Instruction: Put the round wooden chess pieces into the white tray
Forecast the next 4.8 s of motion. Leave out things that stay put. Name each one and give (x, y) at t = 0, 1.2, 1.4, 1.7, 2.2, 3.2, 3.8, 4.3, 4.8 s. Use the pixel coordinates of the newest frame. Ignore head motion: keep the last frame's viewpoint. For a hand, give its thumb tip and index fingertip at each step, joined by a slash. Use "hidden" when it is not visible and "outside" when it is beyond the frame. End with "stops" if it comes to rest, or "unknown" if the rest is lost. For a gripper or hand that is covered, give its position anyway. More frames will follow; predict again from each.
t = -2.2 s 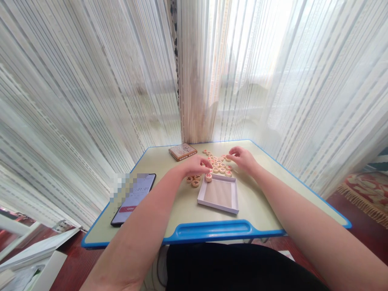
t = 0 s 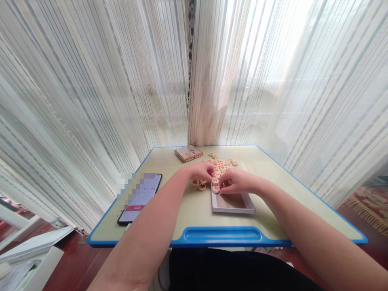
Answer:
left hand: (214, 183)/(212, 178) (204, 178)/(212, 176) (205, 178)/(212, 176) (204, 177)/(212, 176) (209, 173)/(212, 173) (210, 159)/(210, 166) (210, 155)/(213, 165) (211, 158)/(211, 167) (212, 158)/(211, 166)
right hand: (220, 191)/(222, 191) (228, 169)/(221, 170) (224, 172)/(217, 175) (223, 171)/(220, 177) (222, 170)/(220, 176) (222, 168)/(218, 171) (226, 164)/(223, 170) (232, 163)/(228, 163) (232, 168)/(224, 170)

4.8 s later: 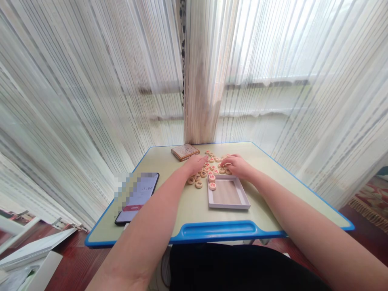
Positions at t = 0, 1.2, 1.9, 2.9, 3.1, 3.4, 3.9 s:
right hand: (228, 164)/(220, 167) (239, 160)/(234, 157) (235, 163)/(238, 168) (234, 162)/(239, 168) stops

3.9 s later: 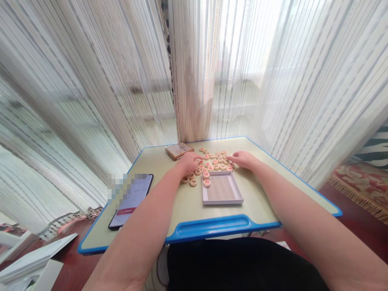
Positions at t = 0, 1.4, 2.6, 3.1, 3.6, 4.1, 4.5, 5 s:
round wooden chess piece: hidden (205, 157) (211, 155) (213, 155) (208, 180) stops
left hand: (196, 162)/(203, 160) (204, 158)/(203, 152) (212, 156)/(211, 156) (210, 153)/(210, 156) (203, 152)/(205, 155) (205, 153)/(205, 157) (204, 153)/(205, 157) (198, 152)/(199, 153)
right hand: (226, 157)/(233, 163) (217, 155)/(217, 154) (212, 156)/(212, 154) (212, 157)/(213, 153) (210, 182)/(209, 177) (209, 184)/(209, 180) (209, 183)/(209, 179) (218, 156)/(218, 160)

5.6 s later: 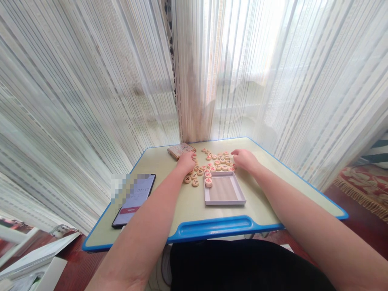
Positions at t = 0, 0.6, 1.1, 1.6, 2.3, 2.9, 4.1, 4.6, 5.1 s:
left hand: (193, 165)/(196, 156) (195, 162)/(199, 157) (195, 165)/(201, 159) (196, 163)/(202, 160) (197, 163)/(202, 160) (209, 166)/(206, 161) (203, 165)/(206, 164) (200, 162)/(205, 158) (193, 162)/(198, 157)
right hand: (237, 158)/(231, 155) (239, 155)/(231, 151) (228, 154)/(224, 152) (231, 155)/(231, 155) (231, 154)/(233, 156) (227, 162)/(227, 155) (224, 161)/(224, 160) (225, 162)/(224, 159) (222, 160)/(218, 161)

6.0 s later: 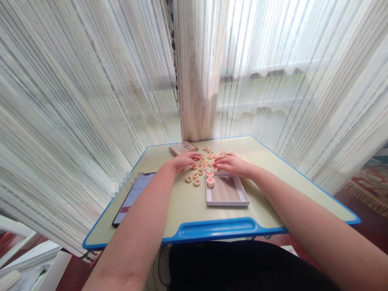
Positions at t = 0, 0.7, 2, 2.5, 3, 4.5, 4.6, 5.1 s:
round wooden chess piece: hidden hidden hidden hidden hidden (217, 151) (218, 151) (217, 161)
left hand: (195, 166)/(203, 156) (202, 167)/(205, 158) (207, 165)/(215, 166) (204, 159)/(206, 156) (201, 165)/(206, 156) (217, 152)/(216, 152) (217, 152)/(216, 151) (214, 157)/(215, 156)
right hand: (216, 165)/(213, 168) (227, 156)/(223, 156) (239, 162)/(236, 163) (232, 158)/(232, 156) (226, 153)/(224, 154) (218, 155)/(219, 149) (217, 156)/(218, 147) (215, 164)/(217, 160)

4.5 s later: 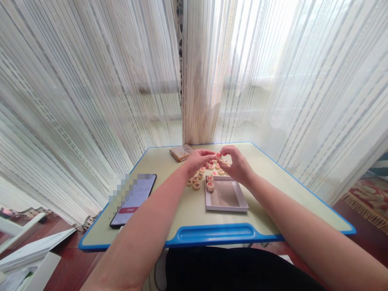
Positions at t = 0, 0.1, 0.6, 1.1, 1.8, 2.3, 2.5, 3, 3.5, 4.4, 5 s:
round wooden chess piece: (218, 156) (219, 156) (218, 165) (221, 191) (217, 193) (213, 194) stops
left hand: (219, 157)/(217, 156) (218, 157)/(217, 156) (215, 162)/(216, 160) (209, 158)/(210, 158) (212, 173)/(204, 176) (210, 174)/(202, 173) (210, 173)/(203, 174) (212, 173)/(204, 177) (201, 162)/(199, 165) (199, 164)/(207, 163) (196, 166)/(202, 166)
right hand: (219, 160)/(220, 154) (218, 161)/(219, 152) (216, 169)/(218, 164) (222, 197)/(222, 189) (221, 195)/(225, 193) (217, 195)/(222, 192) (217, 195)/(222, 192) (212, 187)/(211, 186) (222, 165)/(220, 167) (221, 169)/(214, 170) (215, 174)/(213, 174)

